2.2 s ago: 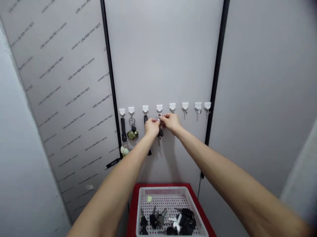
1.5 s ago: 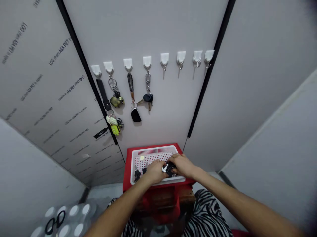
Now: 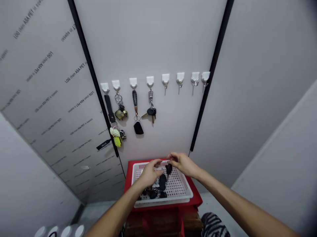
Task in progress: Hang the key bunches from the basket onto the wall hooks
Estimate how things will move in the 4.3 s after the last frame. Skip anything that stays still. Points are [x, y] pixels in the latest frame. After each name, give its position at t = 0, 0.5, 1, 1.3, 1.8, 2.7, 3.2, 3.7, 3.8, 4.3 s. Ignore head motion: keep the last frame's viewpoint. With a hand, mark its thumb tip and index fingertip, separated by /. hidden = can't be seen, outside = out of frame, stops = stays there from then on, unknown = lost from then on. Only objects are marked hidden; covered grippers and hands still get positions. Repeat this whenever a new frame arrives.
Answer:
small bunch of black-headed keys: [169, 169] [169, 117] [165, 94] [165, 98] stops
key bunch with oval black-headed key: hidden [163, 182] [163, 182] [163, 182] [161, 181] [172, 180] [162, 158] [180, 97] [179, 97] [179, 102]
left hand: [162, 172]/[163, 162] [171, 119]/[171, 115] [165, 95]/[163, 92] [158, 135]/[158, 128] [153, 189]/[155, 181] [155, 171]/[156, 174] [164, 146]/[165, 148] [184, 104]/[183, 97] [183, 104]/[182, 97] [152, 177]/[155, 170]
right hand: [171, 161]/[167, 161] [173, 111]/[170, 109] [169, 86]/[166, 85] [174, 117]/[170, 114] [162, 187]/[158, 182] [167, 168]/[165, 167] [166, 149]/[164, 151] [185, 84]/[186, 86] [184, 84]/[185, 86] [170, 149]/[168, 147]

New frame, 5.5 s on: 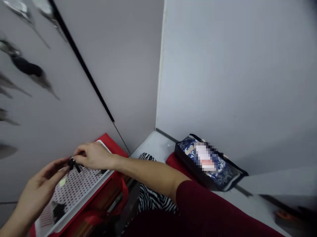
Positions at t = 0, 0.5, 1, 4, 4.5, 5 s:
bunch of black and silver keys: [73, 163] [101, 131] [97, 104] hidden [136, 129] [79, 164]
right hand: [73, 158]/[73, 157] [97, 124]/[95, 125] [98, 98]/[95, 101] [157, 147]/[157, 148] [134, 131]/[131, 130] [81, 161]/[74, 156]

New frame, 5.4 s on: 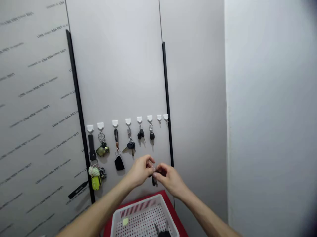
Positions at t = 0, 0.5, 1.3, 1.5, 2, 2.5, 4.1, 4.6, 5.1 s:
bunch of black and silver keys: [156, 176] [167, 147] [161, 131] stops
key bunch with large black keys: [163, 233] [163, 233] [163, 233] [163, 233] outside [155, 215] hidden [168, 130] [168, 130]
left hand: [153, 170]/[155, 165] [164, 141]/[166, 139] [157, 137]/[159, 134] [156, 183]/[158, 178] outside [154, 205]/[155, 199] [158, 148]/[159, 148] [133, 181]/[128, 167] [121, 162]/[102, 135]

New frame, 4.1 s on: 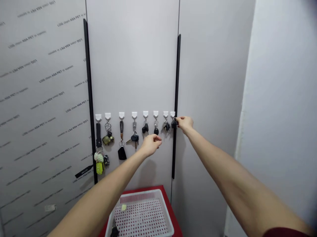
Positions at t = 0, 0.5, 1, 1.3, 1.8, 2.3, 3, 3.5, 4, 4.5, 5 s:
key bunch with black strap and neon yellow tag: [100, 155] [100, 155] [100, 155] [100, 155] [100, 155] [101, 155] [93, 140] [87, 149] [87, 143] [96, 141] [91, 146]
key bunch with olive-gold charm: [108, 137] [108, 137] [108, 137] [108, 137] [108, 137] [108, 137] [102, 125] [97, 129] stops
black fob with braided strap: [121, 143] [121, 143] [121, 143] [121, 143] [121, 143] [121, 143] [117, 140] [118, 134] [121, 125] [120, 181] [112, 200]
key bunch with silver clip: [135, 137] [135, 137] [135, 137] [135, 137] [135, 137] [133, 137] [126, 131] [124, 137] [129, 124] [132, 185] [124, 206]
left hand: [161, 143]/[162, 142] [133, 170]/[130, 157] [125, 148]/[109, 122] [118, 150]/[101, 118] [121, 158]/[110, 136] [105, 138]/[94, 133] [96, 117]/[96, 115] [96, 125]/[95, 120] [96, 123]/[100, 119] [97, 118]/[98, 114] [98, 122]/[97, 121]

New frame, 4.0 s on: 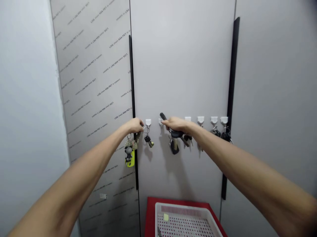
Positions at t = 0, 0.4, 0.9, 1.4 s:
key bunch with black strap and neon yellow tag: [131, 147] [138, 147] [134, 151] [135, 160]
black fob with braided strap: [171, 136] [172, 197] [171, 220] [171, 220]
key bunch with silver clip: [177, 135] [185, 204] [179, 226] [179, 226]
right hand: [161, 122]/[167, 128] [168, 184]/[176, 194] [148, 132]/[146, 134] [149, 131]/[147, 135]

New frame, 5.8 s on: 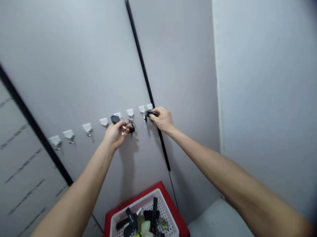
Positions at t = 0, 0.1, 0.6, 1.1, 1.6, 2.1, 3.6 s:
small bunch of black-headed keys: [117, 120] [115, 120] [113, 121] [124, 101] [123, 105] [123, 106] hidden
key bunch with oval black-headed key: [131, 128] [131, 127] [129, 130] [132, 116] [133, 120] [130, 123] [138, 128]
bunch of black and silver keys: [147, 115] [146, 118] [142, 120] [145, 116] [144, 114] [143, 116] hidden
key bunch with large black keys: hidden hidden hidden hidden [151, 122] [146, 112] hidden
left hand: [122, 121]/[122, 121] [121, 119]/[122, 120] [116, 116]/[118, 121] [131, 102]/[131, 106] [132, 109]/[130, 111] [130, 111]/[127, 112] [133, 132]/[136, 132]
right hand: [150, 113]/[149, 115] [149, 112]/[148, 112] [144, 109]/[146, 112] [144, 107]/[148, 110] [144, 106]/[149, 111] [141, 103]/[145, 105] [153, 208]/[152, 213]

